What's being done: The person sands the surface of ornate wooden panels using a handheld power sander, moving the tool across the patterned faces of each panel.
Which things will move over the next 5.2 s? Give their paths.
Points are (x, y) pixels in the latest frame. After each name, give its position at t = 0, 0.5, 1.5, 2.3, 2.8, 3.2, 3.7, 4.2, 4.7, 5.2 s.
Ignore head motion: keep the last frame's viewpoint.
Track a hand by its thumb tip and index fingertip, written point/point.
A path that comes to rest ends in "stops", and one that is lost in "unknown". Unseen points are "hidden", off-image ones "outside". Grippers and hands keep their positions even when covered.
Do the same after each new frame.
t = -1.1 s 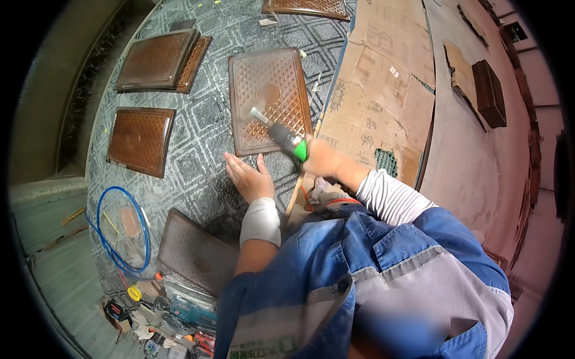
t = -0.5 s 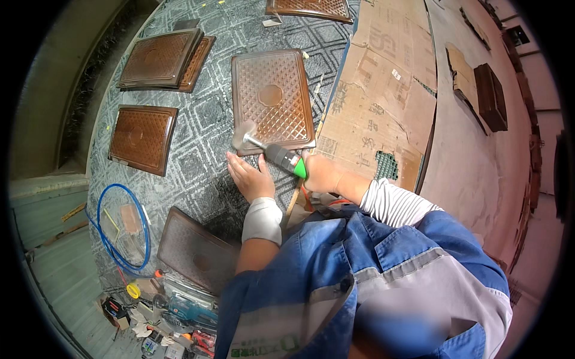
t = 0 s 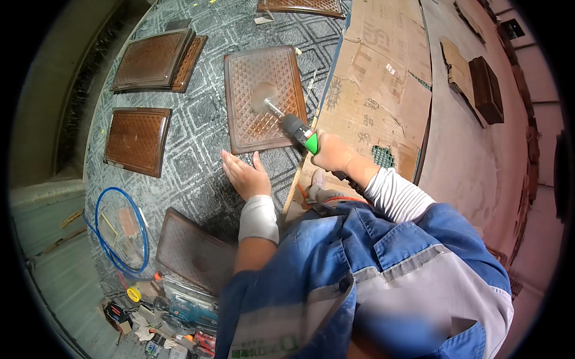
green and black rotary power sander: (297, 131) (297, 140) (298, 138) (305, 142) (301, 157) (307, 160) (320, 150) (325, 159) (323, 151) (311, 132)
left hand: (255, 153)/(225, 152) (255, 153)/(225, 153) (251, 153)/(227, 152) (247, 156)/(225, 152) (244, 158)/(224, 151) (243, 159)/(225, 151) (242, 159)/(224, 149) (243, 159)/(231, 142) stops
right hand: (313, 159)/(313, 146) (317, 164)/(316, 150) (317, 165)/(317, 150) (322, 168)/(324, 156) (322, 179)/(324, 167) (331, 179)/(330, 165) (337, 177)/(338, 164) (342, 186)/(342, 172) (340, 179)/(338, 166) (331, 154)/(329, 144)

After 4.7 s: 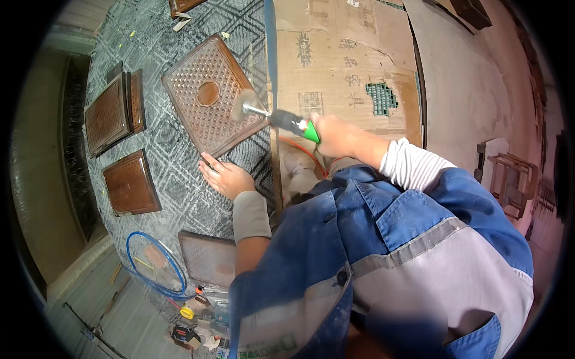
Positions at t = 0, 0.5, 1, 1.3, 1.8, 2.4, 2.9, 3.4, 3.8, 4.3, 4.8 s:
green and black rotary power sander: (291, 123) (271, 109) (265, 97) (276, 102) (285, 106) (275, 98) (264, 96) (273, 93) (298, 87) (294, 93) (247, 95)
left hand: (221, 162)/(202, 153) (222, 163)/(202, 154) (221, 164)/(202, 155) (221, 165)/(202, 156) (220, 164)/(202, 155) (221, 164)/(201, 157) (222, 164)/(202, 157) (216, 166)/(202, 158) (201, 116)/(197, 133) (215, 122)/(194, 131) (235, 150)/(209, 150)
right hand: (320, 145)/(315, 132) (300, 123)/(296, 113) (296, 109)/(289, 100) (303, 115)/(298, 107) (317, 126)/(311, 119) (309, 121)/(302, 110) (296, 101)/(288, 94) (304, 114)/(300, 99) (315, 117)/(313, 103) (319, 121)/(316, 104) (278, 113)/(274, 93)

